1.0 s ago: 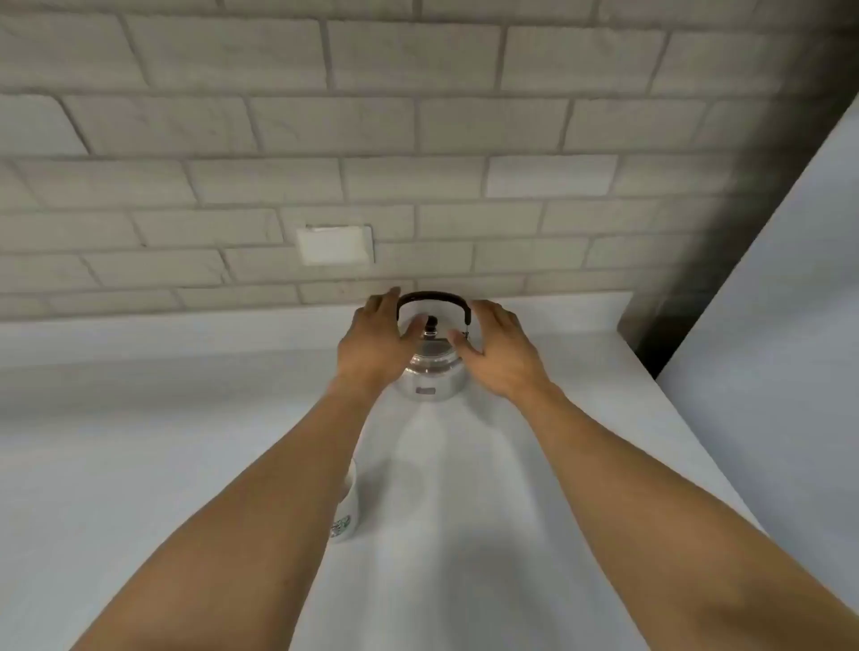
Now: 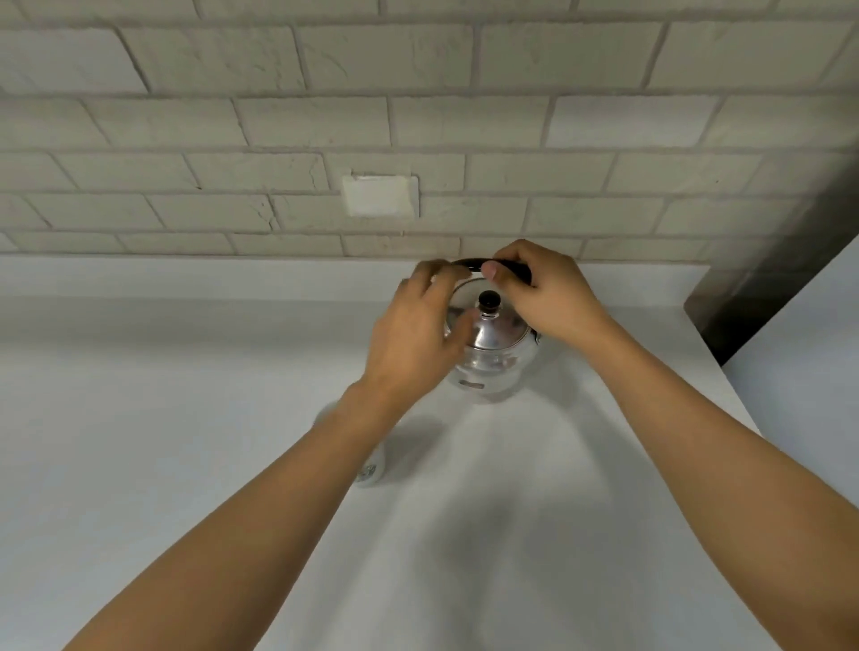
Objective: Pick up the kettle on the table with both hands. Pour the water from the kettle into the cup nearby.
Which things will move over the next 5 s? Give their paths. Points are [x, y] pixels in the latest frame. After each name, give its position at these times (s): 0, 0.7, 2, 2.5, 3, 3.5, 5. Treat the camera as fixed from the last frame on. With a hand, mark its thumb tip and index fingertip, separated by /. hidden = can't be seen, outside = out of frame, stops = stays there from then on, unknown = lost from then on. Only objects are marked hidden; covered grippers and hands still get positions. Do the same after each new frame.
silver kettle with black handle: [489, 341] [488, 431] [474, 420] [476, 418] [476, 415] [477, 415] [466, 423]
left hand: [473, 311]/[470, 275] [494, 454]/[451, 377] [454, 421]/[416, 366] [449, 421]/[420, 367] [447, 416]/[424, 365] [448, 420]/[422, 364] [444, 423]/[411, 366]
right hand: [487, 263]/[491, 269] [447, 350]/[447, 338] [323, 363]/[327, 359] [310, 363]/[320, 365] [309, 363]/[323, 362] [310, 362]/[327, 360] [311, 362]/[319, 357]

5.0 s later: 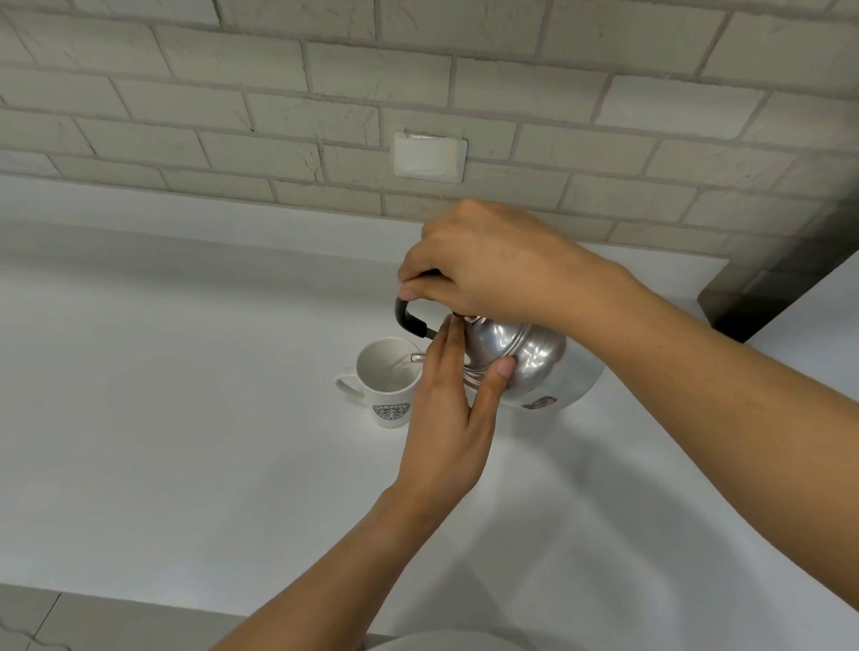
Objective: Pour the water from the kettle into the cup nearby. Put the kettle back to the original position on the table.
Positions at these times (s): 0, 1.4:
silver kettle with black handle: [521, 354] [494, 286]
left hand: [503, 351]/[469, 304] [462, 234]/[463, 240]
right hand: [394, 280]/[394, 281] [532, 253]/[529, 256]

